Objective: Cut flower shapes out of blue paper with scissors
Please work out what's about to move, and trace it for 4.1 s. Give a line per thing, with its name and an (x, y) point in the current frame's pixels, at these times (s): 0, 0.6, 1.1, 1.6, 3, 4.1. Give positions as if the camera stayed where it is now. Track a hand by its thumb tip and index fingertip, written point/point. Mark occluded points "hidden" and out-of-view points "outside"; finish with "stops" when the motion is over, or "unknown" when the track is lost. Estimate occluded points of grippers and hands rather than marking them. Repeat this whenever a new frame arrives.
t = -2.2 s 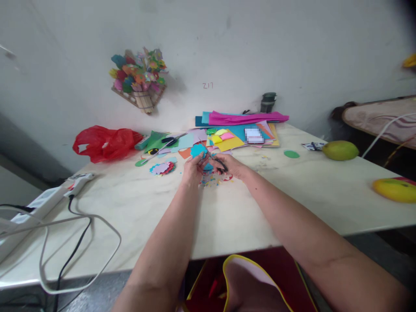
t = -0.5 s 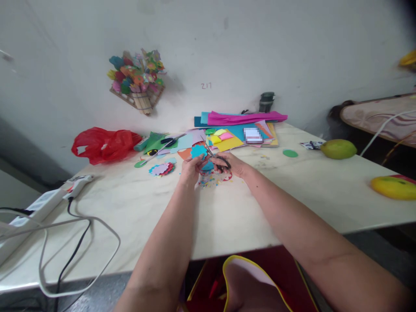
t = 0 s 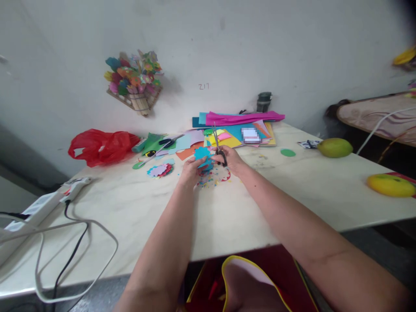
blue paper flower piece: (203, 155) (205, 159) (206, 164) (204, 162) stops
black-handled scissors: (218, 150) (216, 152) (216, 153) (213, 158) (211, 160) (210, 160)
left hand: (207, 157)/(205, 156) (210, 158)/(207, 158) (206, 159)/(202, 162) (204, 157)/(197, 162) stops
right hand: (210, 158)/(214, 151) (211, 161)/(212, 153) (210, 159)/(212, 153) (207, 165)/(212, 166) (206, 169)/(212, 168) (203, 167)/(209, 167)

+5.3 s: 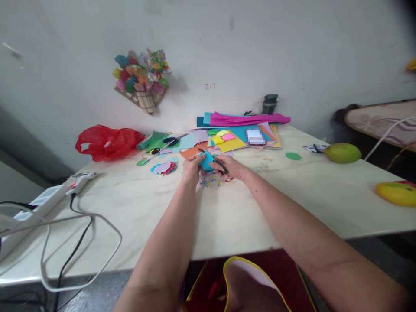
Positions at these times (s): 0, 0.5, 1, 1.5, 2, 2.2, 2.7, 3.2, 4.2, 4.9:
black-handled scissors: (214, 160) (214, 160) (214, 159) (216, 160) (216, 160) (216, 160) (216, 160) (215, 160) (220, 154) (216, 156)
left hand: (206, 155)/(199, 161) (206, 155)/(200, 160) (206, 154)/(201, 157) (207, 155)/(202, 159) (207, 156)/(201, 159) (207, 156)/(201, 159) (207, 156)/(201, 159) (208, 155)/(200, 159) (216, 161)/(211, 164) (210, 156)/(207, 159)
right hand: (207, 166)/(214, 167) (207, 166)/(213, 166) (209, 165)/(214, 166) (211, 165)/(216, 166) (210, 165)/(216, 167) (210, 165)/(216, 167) (210, 166)/(216, 167) (210, 166)/(215, 166) (216, 161)/(217, 152) (211, 163)/(215, 163)

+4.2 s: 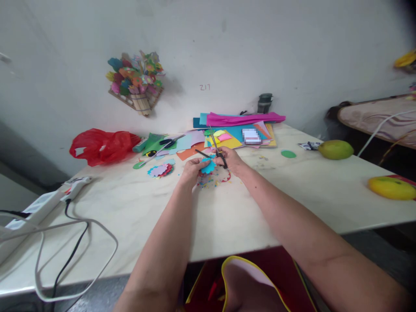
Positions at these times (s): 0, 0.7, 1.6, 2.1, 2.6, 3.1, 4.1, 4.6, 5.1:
blue paper flower piece: (208, 166) (203, 162) (203, 161) (202, 162) (202, 162) (202, 162) (203, 163) (208, 164) (203, 160)
left hand: (212, 161)/(207, 165) (206, 157)/(203, 160) (204, 156)/(198, 161) (205, 155)/(199, 160) (204, 155)/(198, 159) (204, 155)/(198, 159) (205, 157)/(200, 159) (212, 161)/(207, 163) (207, 158)/(203, 157)
right hand: (213, 161)/(213, 153) (207, 164)/(211, 163) (205, 166)/(210, 167) (205, 167)/(210, 167) (205, 168)/(210, 166) (205, 168)/(210, 167) (209, 163)/(211, 158) stops

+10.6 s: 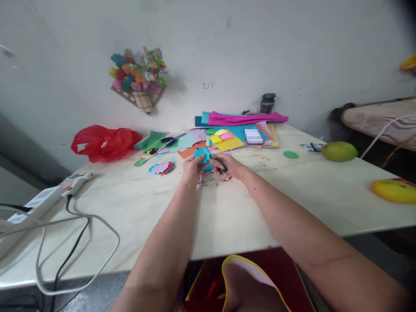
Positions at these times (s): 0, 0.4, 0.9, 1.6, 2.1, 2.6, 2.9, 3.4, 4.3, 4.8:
right hand: (206, 161)/(212, 164) (206, 161)/(213, 164) (207, 163)/(214, 166) (211, 161)/(216, 166) (212, 165)/(218, 168) stops

